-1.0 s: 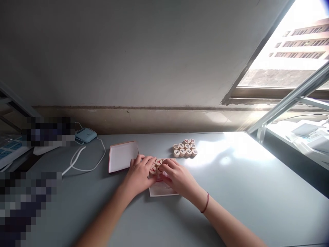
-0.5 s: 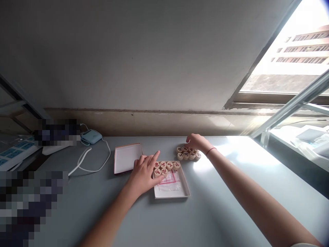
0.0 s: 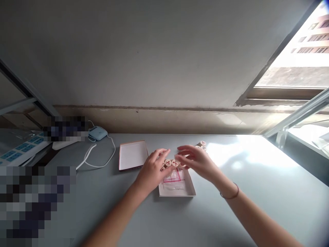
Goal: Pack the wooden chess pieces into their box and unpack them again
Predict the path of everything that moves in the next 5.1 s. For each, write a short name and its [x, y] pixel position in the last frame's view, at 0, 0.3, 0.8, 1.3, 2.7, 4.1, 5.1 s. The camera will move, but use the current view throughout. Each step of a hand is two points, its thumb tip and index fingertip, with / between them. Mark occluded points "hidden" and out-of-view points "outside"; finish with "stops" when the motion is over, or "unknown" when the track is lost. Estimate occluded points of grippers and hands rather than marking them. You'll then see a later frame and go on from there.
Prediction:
round wooden chess piece: [179, 154] [182, 157] [188, 157] [179, 171] hidden hidden [176, 169]
round wooden chess piece: [203, 144] [203, 144] [203, 144] [203, 144] [189, 153] [185, 169] [183, 170]
left hand: [172, 165]/[172, 151] [179, 164]/[181, 157] [177, 174]/[177, 176] [176, 173]/[173, 159] [181, 170]/[182, 155] [179, 174]/[178, 164] [172, 176]/[168, 158]
right hand: [177, 156]/[177, 150] [184, 158]/[182, 155] [187, 160]/[185, 155] [182, 174]/[178, 175] [188, 152]/[186, 152] [189, 175]/[183, 171] [182, 145]/[182, 141]

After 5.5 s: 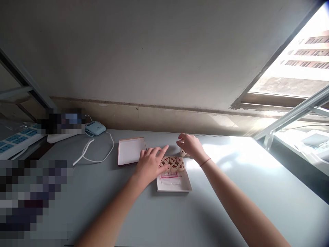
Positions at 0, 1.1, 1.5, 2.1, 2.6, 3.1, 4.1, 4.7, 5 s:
round wooden chess piece: [181, 142] [182, 157] [180, 162] [163, 174] stops
round wooden chess piece: [190, 145] [190, 145] [190, 145] [190, 145] [190, 145] [188, 144] [182, 158] [172, 174] [169, 173]
left hand: [168, 164]/[167, 148] [158, 170]/[161, 169] [165, 178]/[163, 179] [158, 166]/[159, 168] [156, 164]/[158, 167] [152, 161]/[154, 164] [169, 173]/[172, 172] [164, 176]/[165, 175] [160, 176]/[162, 175]
right hand: [179, 143]/[178, 141] [182, 158]/[180, 159] [179, 164]/[177, 164] [165, 177]/[164, 181] [166, 172]/[165, 171] [186, 145]/[186, 143] [181, 157]/[178, 157] [177, 177]/[174, 180] [170, 176]/[169, 177]

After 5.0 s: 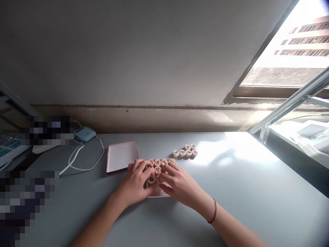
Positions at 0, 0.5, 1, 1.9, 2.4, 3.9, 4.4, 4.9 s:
round wooden chess piece: [187, 147] [187, 146] [185, 142] [174, 161] [173, 173] hidden hidden hidden
round wooden chess piece: [193, 146] [193, 146] [193, 146] [193, 146] [193, 146] [175, 154] [184, 156] [179, 174]
left hand: [151, 182]/[152, 180] [153, 186]/[152, 179] [159, 183]/[155, 173] [167, 182]/[165, 182] [165, 180]/[164, 178] [172, 176]/[172, 155] [169, 176]/[172, 173] [170, 180]/[171, 175]
right hand: [161, 182]/[159, 182] [184, 144]/[185, 144] [181, 144]/[183, 144] [173, 162]/[172, 160] [173, 178]/[173, 179] [175, 154]/[177, 155] [182, 157]/[183, 164] [181, 180]/[178, 175]

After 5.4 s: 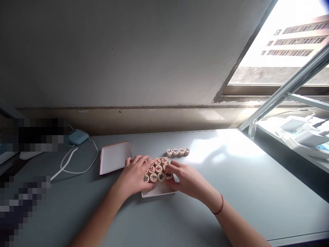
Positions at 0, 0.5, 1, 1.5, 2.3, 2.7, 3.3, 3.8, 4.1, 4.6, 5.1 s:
round wooden chess piece: [170, 152] [168, 152] [157, 167] [162, 166] [159, 174] [147, 189] stops
round wooden chess piece: [176, 152] [176, 152] [176, 152] [176, 152] [176, 152] [176, 152] [175, 153] [164, 164] [159, 171] [164, 165] [159, 188]
left hand: [153, 185]/[157, 161] [154, 186]/[155, 160] [155, 174]/[159, 163] [143, 189]/[147, 188] [148, 202]/[148, 196] [142, 196]/[142, 183] [154, 198]/[154, 189] [158, 186]/[158, 170] [153, 179]/[159, 171] [158, 194]/[156, 191] [157, 204]/[155, 181]
right hand: [171, 179]/[170, 177] [172, 156]/[167, 155] [155, 171]/[156, 168] [161, 168]/[161, 165] [160, 180]/[154, 176] [150, 192]/[149, 193] [173, 156]/[170, 146] [161, 167]/[161, 162] [156, 173]/[156, 173] [162, 167]/[162, 166] [158, 196]/[158, 189]

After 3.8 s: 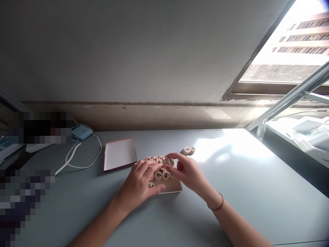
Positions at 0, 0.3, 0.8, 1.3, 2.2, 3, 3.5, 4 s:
open chess box base: [163, 176] [163, 176] [163, 176] [163, 176] [163, 176] [162, 170] stops
round wooden chess piece: [169, 162] [164, 169] [170, 163] [164, 186] [160, 187] hidden hidden hidden
round wooden chess piece: [187, 150] [187, 150] [187, 150] [187, 150] hidden [176, 158] [176, 157] [177, 162]
left hand: [163, 184]/[163, 168] [158, 177]/[165, 169] [163, 192]/[161, 189] [162, 201]/[159, 179] [167, 201]/[167, 180] [170, 190]/[166, 172] [166, 177]/[168, 179] [170, 186]/[169, 182]
right hand: [166, 165]/[166, 160] [162, 171]/[161, 171] [168, 165]/[167, 163] [163, 194]/[163, 187] [179, 155]/[177, 147] [173, 160]/[172, 158] [175, 158]/[174, 160] [176, 165]/[174, 163]

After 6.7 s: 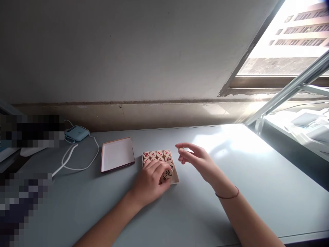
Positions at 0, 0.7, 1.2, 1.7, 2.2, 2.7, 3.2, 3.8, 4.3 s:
printed chess box lid: [117, 155] [117, 155] [117, 155] [117, 155] [117, 155] [117, 155] [117, 155] [148, 132] [156, 154]
round wooden chess piece: [181, 150] [180, 152] [178, 157] [175, 161] [178, 178] [176, 177] [171, 170] stops
left hand: [165, 176]/[170, 173] [173, 180]/[174, 181] [172, 179]/[172, 180] [172, 182]/[171, 181] [170, 191]/[170, 183] [164, 186]/[164, 178] [164, 177]/[161, 166] [129, 145]/[135, 147] [143, 153]/[143, 152]
right hand: [178, 149]/[176, 148] [178, 153]/[174, 153] [177, 158]/[173, 158] [176, 163]/[170, 163] [179, 183]/[178, 181] [173, 184]/[176, 180] [172, 174]/[169, 173] [172, 156]/[173, 142] [169, 157]/[166, 154]

